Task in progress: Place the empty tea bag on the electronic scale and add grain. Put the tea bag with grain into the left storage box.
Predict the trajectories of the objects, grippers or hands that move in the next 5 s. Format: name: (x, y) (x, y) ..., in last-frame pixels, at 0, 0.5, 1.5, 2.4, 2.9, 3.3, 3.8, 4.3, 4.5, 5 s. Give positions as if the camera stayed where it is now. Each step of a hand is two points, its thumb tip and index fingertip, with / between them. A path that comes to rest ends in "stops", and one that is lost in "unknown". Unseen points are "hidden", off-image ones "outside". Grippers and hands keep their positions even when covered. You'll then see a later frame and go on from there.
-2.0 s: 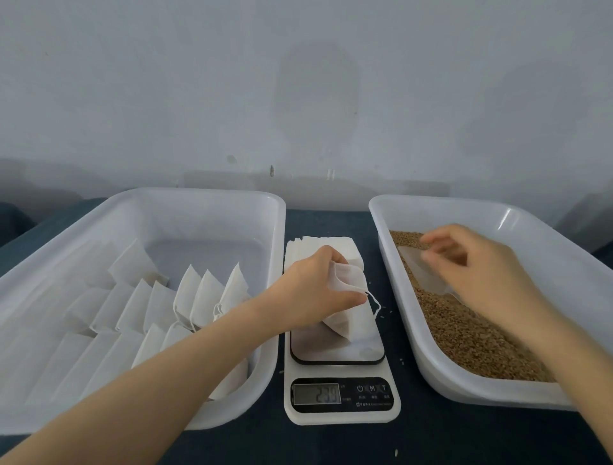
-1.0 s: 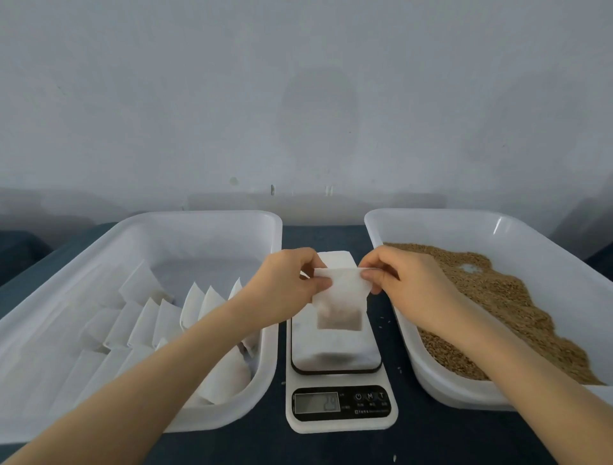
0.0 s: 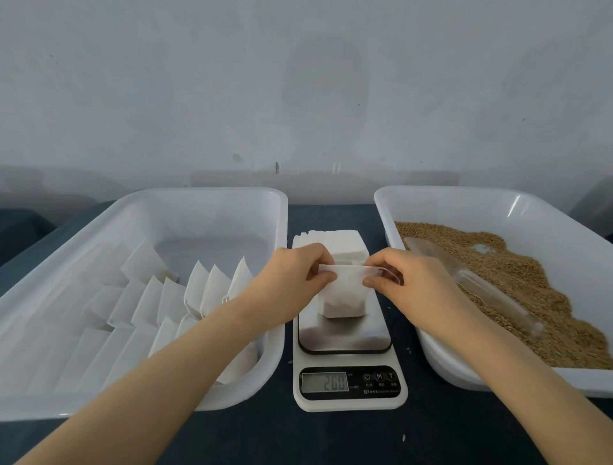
white drawstring tea bag: (344, 291) (345, 292) (344, 290) (343, 290) (343, 291) (343, 291) (346, 288) (201, 208) (171, 254) (172, 265)
left hand: (330, 271)/(328, 273) (331, 270)/(329, 272) (333, 266)/(328, 270) (334, 268)/(329, 268) (336, 267)/(331, 267) (339, 272)/(331, 268) (342, 266)/(339, 276) (181, 199)/(184, 212) (160, 251)/(164, 265) (163, 240)/(152, 219)
right hand: (361, 278)/(361, 269) (368, 270)/(363, 269) (367, 269)/(361, 264) (367, 269)/(361, 261) (368, 269)/(361, 260) (367, 269)/(362, 266) (367, 262)/(361, 259) (384, 252)/(373, 246) stops

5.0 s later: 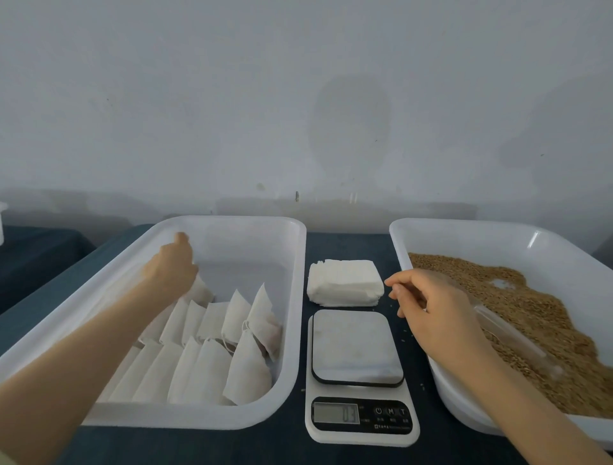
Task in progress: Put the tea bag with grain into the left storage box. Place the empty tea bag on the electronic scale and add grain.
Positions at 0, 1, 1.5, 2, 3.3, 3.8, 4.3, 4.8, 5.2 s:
white drawstring tea bag: hidden (352, 255) (364, 236) (385, 309) (355, 287) (358, 288) (367, 273) (365, 272) (364, 300)
left hand: (191, 265)/(183, 245) (332, 251)/(337, 262) (349, 241)/(358, 246) (341, 278)/(353, 264) (372, 305)/(368, 311) (357, 286)/(350, 297) (351, 276)/(347, 258) (324, 263)/(331, 271) (379, 327)/(374, 271)
right hand: (396, 287)/(386, 281) (397, 285)/(388, 282) (402, 273)/(398, 257) (394, 274)/(385, 281) (361, 292)/(376, 322) (382, 297)/(367, 295) (394, 285)/(378, 287) (381, 276)/(374, 280) (368, 303)/(365, 309)

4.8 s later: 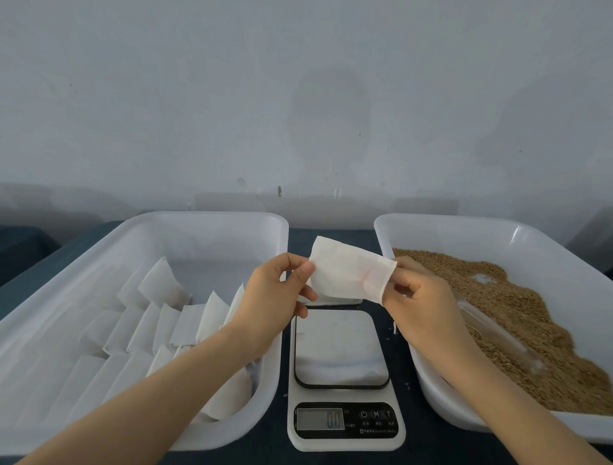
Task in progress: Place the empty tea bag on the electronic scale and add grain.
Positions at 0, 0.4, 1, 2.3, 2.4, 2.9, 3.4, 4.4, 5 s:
white drawstring tea bag: (350, 270) (349, 300) (347, 300) (343, 319) (343, 318) (343, 317) (345, 322) (338, 330) (343, 330)
clear plastic scoop: (464, 308) (464, 308) (456, 303) (444, 286) (455, 283) (474, 292) (465, 276) (444, 301) (438, 295)
left hand: (307, 261)/(314, 269) (364, 327)/(359, 269) (361, 317)/(353, 271) (362, 324)/(355, 284) (363, 325)/(356, 284) (363, 327)/(357, 281) (365, 330)/(357, 280) (365, 335)/(353, 296) (369, 342)/(356, 295)
right hand: (366, 275)/(358, 279) (353, 302)/(350, 309) (451, 283)/(471, 300) (438, 295)/(459, 313) (448, 298)/(469, 313) (484, 309)/(503, 313) (495, 302)/(484, 276) (482, 316)/(467, 280) (470, 301)/(446, 272)

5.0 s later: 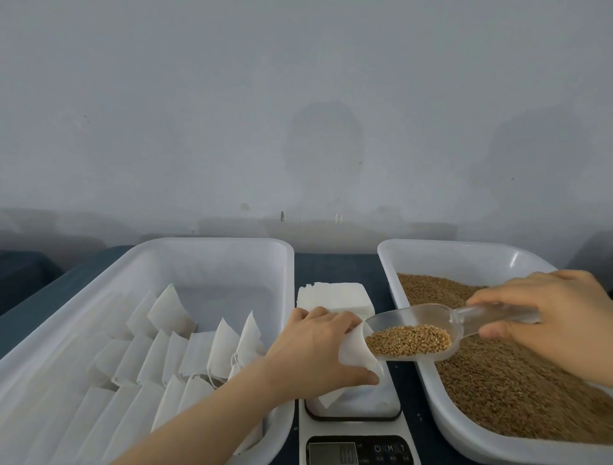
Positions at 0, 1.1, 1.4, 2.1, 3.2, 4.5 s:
clear plastic scoop: (450, 326) (406, 297) (464, 229) (455, 314) (463, 316) (462, 287)
left hand: (381, 372)/(364, 323) (387, 354)/(363, 315) (380, 352)/(363, 320) stops
right hand: (480, 331)/(455, 301) (430, 267)/(433, 267) (494, 241)/(524, 228) (460, 325)/(464, 314) (467, 323)/(478, 320) (478, 301)/(472, 282)

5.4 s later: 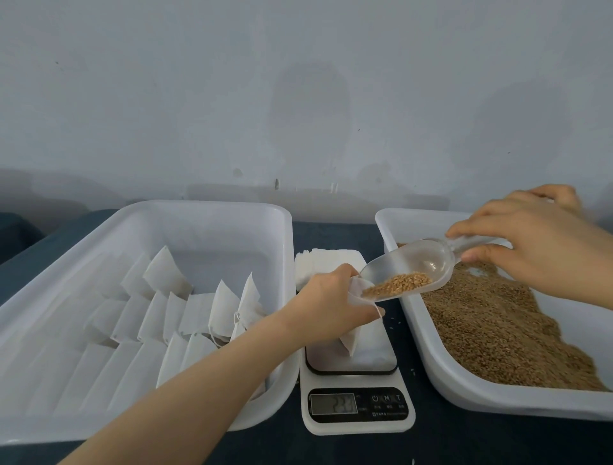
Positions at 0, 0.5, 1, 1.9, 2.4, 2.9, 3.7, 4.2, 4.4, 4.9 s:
white drawstring tea bag: (355, 312) (356, 313) (356, 311) (359, 310) (359, 313) (372, 299) (361, 307) stops
clear plastic scoop: (439, 259) (441, 260) (458, 265) (490, 301) (495, 302) stops
left hand: (380, 304)/(362, 277) (381, 304)/(363, 277) (380, 301)/(362, 277) (381, 303)/(362, 278) (367, 316)/(370, 279) (348, 272)/(347, 276) (339, 284)/(345, 280) (347, 284)/(346, 280) stops
right hand: (454, 247)/(439, 230) (457, 248)/(440, 231) (474, 264)/(462, 247) (490, 294)/(494, 280) (359, 302)/(358, 306) (386, 277)/(378, 261) (375, 288)/(364, 270) stops

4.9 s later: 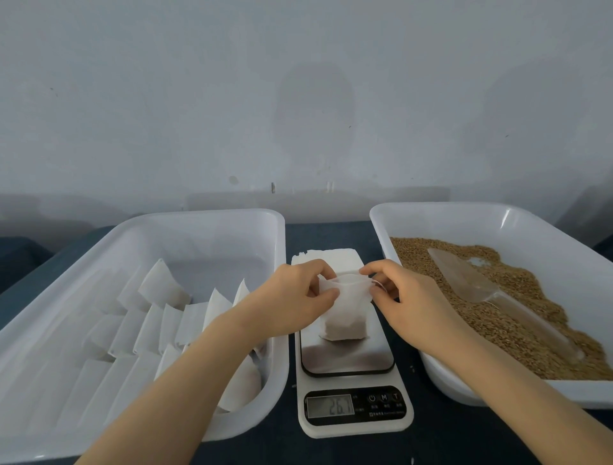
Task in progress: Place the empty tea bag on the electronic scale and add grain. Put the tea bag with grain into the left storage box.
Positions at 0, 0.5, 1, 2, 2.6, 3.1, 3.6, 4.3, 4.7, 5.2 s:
white drawstring tea bag: (345, 307) (344, 306) (345, 306) (348, 305) (185, 257) (181, 285) stops
white drawstring tea bag: hidden hidden hidden hidden hidden hidden hidden (346, 262) (318, 232) (347, 272)
left hand: (336, 284)/(337, 282) (336, 286)/(337, 280) (332, 287)/(338, 279) (346, 294)/(333, 299) (176, 258)/(181, 267) (166, 273)/(163, 267) (347, 267)/(332, 256) (327, 261)/(326, 270) (309, 229)/(311, 230) (337, 268)/(350, 263)
right hand: (370, 285)/(357, 270) (370, 284)/(358, 269) (371, 284)/(358, 269) (358, 291)/(359, 290) (370, 287)/(365, 287) (368, 285)/(365, 286) (362, 290)/(356, 292) (360, 292)/(354, 299) (359, 292)/(352, 296) (375, 252)/(368, 248)

